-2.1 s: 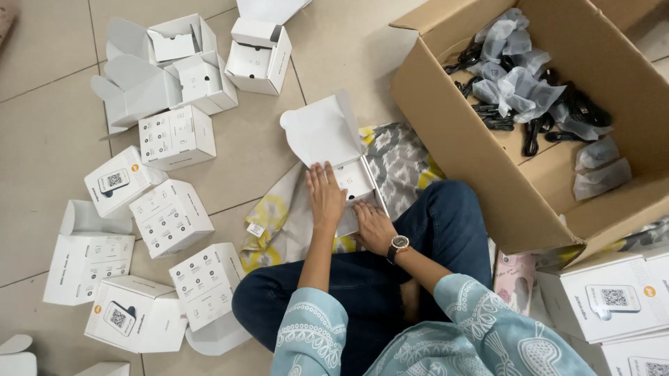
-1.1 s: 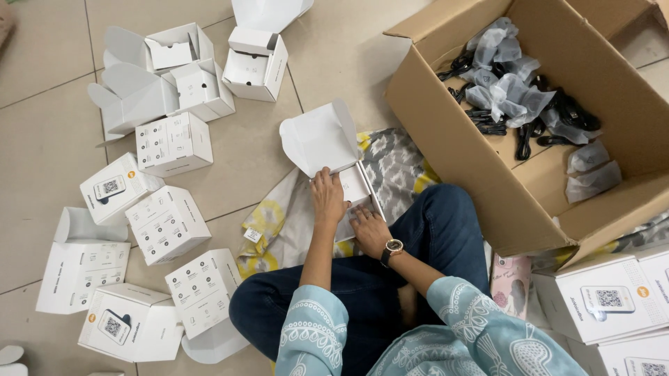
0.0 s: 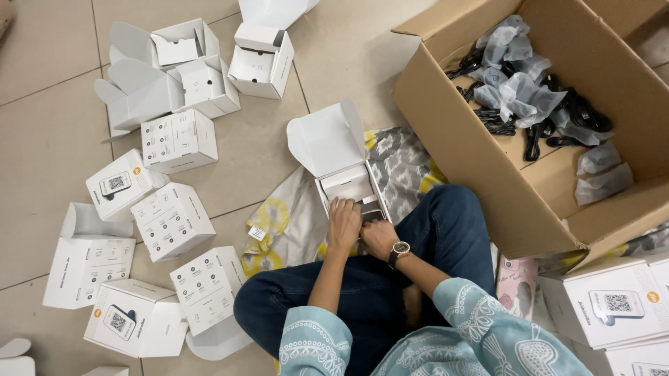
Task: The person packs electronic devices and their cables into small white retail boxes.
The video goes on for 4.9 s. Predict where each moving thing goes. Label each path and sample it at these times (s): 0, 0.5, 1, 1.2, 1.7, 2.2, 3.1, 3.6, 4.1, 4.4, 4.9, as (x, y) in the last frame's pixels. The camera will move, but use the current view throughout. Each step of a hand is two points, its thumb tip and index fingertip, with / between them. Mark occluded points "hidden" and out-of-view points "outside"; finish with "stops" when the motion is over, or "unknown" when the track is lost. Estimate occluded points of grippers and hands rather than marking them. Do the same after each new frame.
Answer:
coiled black cable: hidden hidden (515, 146) (515, 146) (515, 146) (527, 157) (534, 156) (538, 158) (531, 161) (434, 170) (301, 212)
power adapter in translucent wrap: (603, 184) (603, 184) (603, 184) (603, 184) (603, 184) (603, 184) (603, 184) (609, 177) (594, 146) (577, 112) (423, 218)
left hand: (358, 214)/(357, 210) (358, 213)/(354, 199) (512, 163)/(515, 144) (545, 173)/(534, 169) (538, 170)/(534, 165) (534, 168)/(533, 121) (530, 168)/(534, 152) (531, 169)/(538, 152) (536, 175)/(542, 151) (439, 170)/(446, 164) (298, 200)/(304, 204)
right hand: (362, 241)/(367, 238) (357, 245)/(361, 228) (510, 212)/(497, 210) (571, 156)/(568, 150) (508, 156)/(515, 148) (523, 140)/(520, 156) (562, 159)/(592, 164) (575, 176)/(579, 183) (598, 150)/(600, 154) (585, 129)/(593, 108) (431, 203)/(429, 209)

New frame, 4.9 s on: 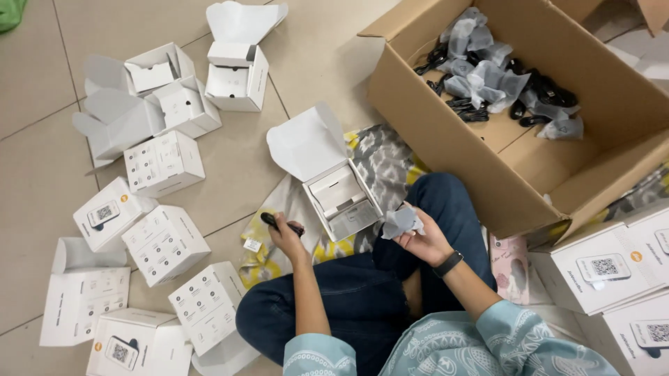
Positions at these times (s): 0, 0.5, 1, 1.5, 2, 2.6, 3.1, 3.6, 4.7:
coiled black cable: (281, 225) (308, 196) (331, 199) (333, 195) (309, 203) (333, 196) stops
power adapter in translucent wrap: (401, 221) (402, 219) (415, 220) (409, 211) (388, 206) (375, 210) (344, 217) (367, 209) (341, 225)
left hand: (277, 213)/(284, 216) (315, 199)/(299, 190) (336, 207)/(323, 191) (333, 208)/(322, 190) (317, 208)/(300, 198) (346, 204)/(337, 191) (332, 205)/(334, 204) (390, 231)/(388, 216) (368, 232)/(346, 201)
right hand: (408, 205)/(407, 211) (421, 199)/(418, 206) (430, 200)/(427, 205) (446, 199)/(424, 204) (408, 206)/(404, 213) (400, 206)/(387, 201) (408, 201)/(402, 201) (396, 201)/(381, 204) (365, 228)/(363, 213)

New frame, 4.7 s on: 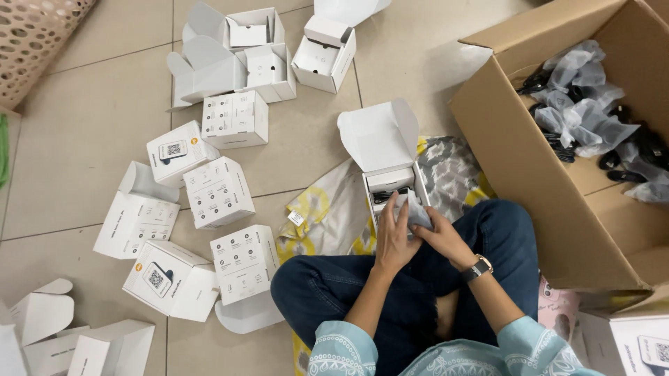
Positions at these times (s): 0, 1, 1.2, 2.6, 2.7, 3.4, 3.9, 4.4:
power adapter in translucent wrap: (414, 210) (396, 187) (397, 187) (396, 187) (397, 187) hidden hidden hidden
left hand: (417, 232)/(405, 196) (390, 194)/(385, 171) (392, 196)/(388, 173) (384, 186)/(380, 169) (383, 184)/(379, 170) (379, 190)/(377, 192) (398, 199)/(391, 177) (382, 195)/(384, 176)
right hand: (413, 228)/(413, 213) (407, 209)/(407, 193) (406, 210)/(408, 192) (407, 209)/(407, 194) (408, 208)/(409, 193) (403, 211)/(425, 174) (406, 207)/(418, 174) (404, 212)/(412, 176)

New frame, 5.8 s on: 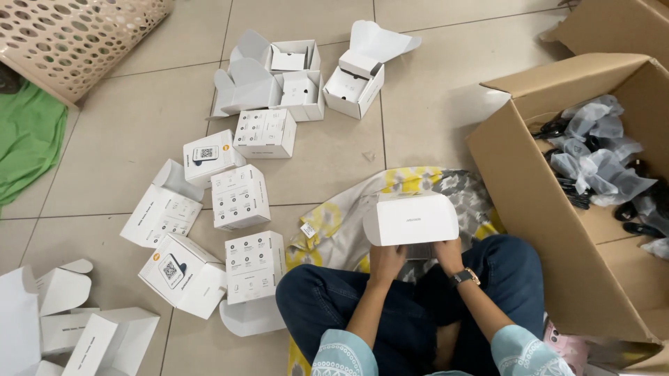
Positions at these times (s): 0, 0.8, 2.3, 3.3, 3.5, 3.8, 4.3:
left hand: (404, 244)/(400, 235) (401, 240)/(394, 227) (405, 237)/(388, 228) (415, 259)/(395, 238) (415, 259)/(397, 239) (413, 258)/(385, 239) (407, 249)/(391, 232)
right hand: (436, 234)/(435, 232) (433, 243)/(432, 236) (420, 233)/(437, 235) (421, 233)/(439, 237) (421, 233)/(439, 236) (420, 233)/(439, 229) (413, 250)/(429, 231)

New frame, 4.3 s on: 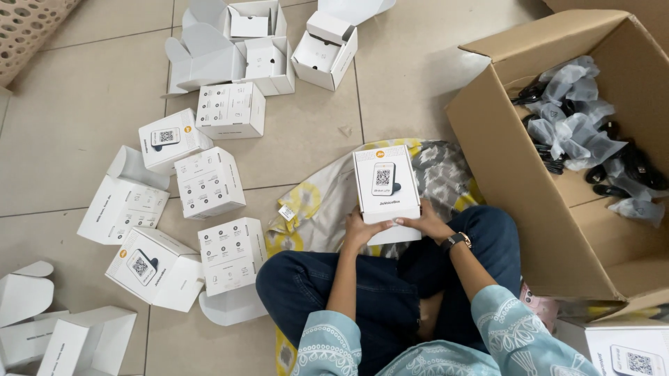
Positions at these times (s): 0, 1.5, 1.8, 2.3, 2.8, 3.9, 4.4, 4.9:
white retail box with QR-device picture: (387, 190) (413, 190) (538, 271) outside outside hidden hidden hidden
left hand: (391, 222)/(374, 207) (393, 227)/(378, 208) (505, 307)/(479, 257) outside/(638, 373) outside/(612, 375) (379, 219)/(372, 203) (236, 267)/(186, 268) (243, 264)/(211, 272)
right hand: (397, 222)/(412, 202) (439, 229)/(455, 209) (550, 337)/(563, 309) outside outside (384, 219)/(384, 209) (272, 232)/(278, 238) (253, 239)/(256, 246)

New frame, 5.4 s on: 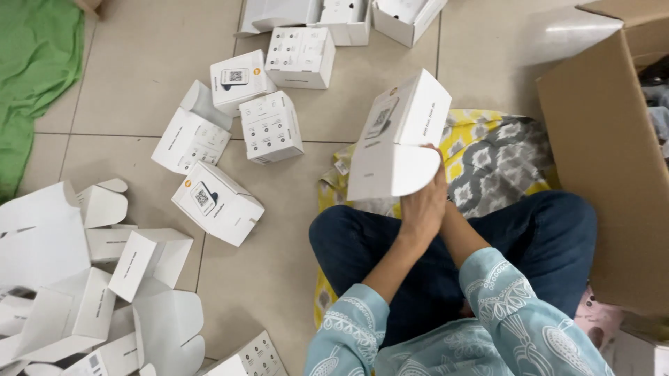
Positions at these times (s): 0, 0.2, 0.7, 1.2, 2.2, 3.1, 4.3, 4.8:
white retail box with QR-device picture: (402, 131) (420, 160) (423, 162) (449, 159) (459, 158) (456, 170) (446, 168) (450, 169)
left hand: (437, 177)/(434, 149) (484, 229)/(465, 201) (413, 190)/(382, 162) (450, 226)/(411, 168) (438, 204)/(443, 185) (469, 209)/(457, 203) (461, 167)/(456, 145) (462, 173)/(461, 150)
right hand: (425, 159)/(404, 153) (468, 183)/(445, 186) (462, 187)/(443, 193) (476, 184)/(458, 180) (447, 212)/(453, 202) (445, 206)/(445, 196) (440, 215)/(458, 176) (438, 216)/(449, 198)

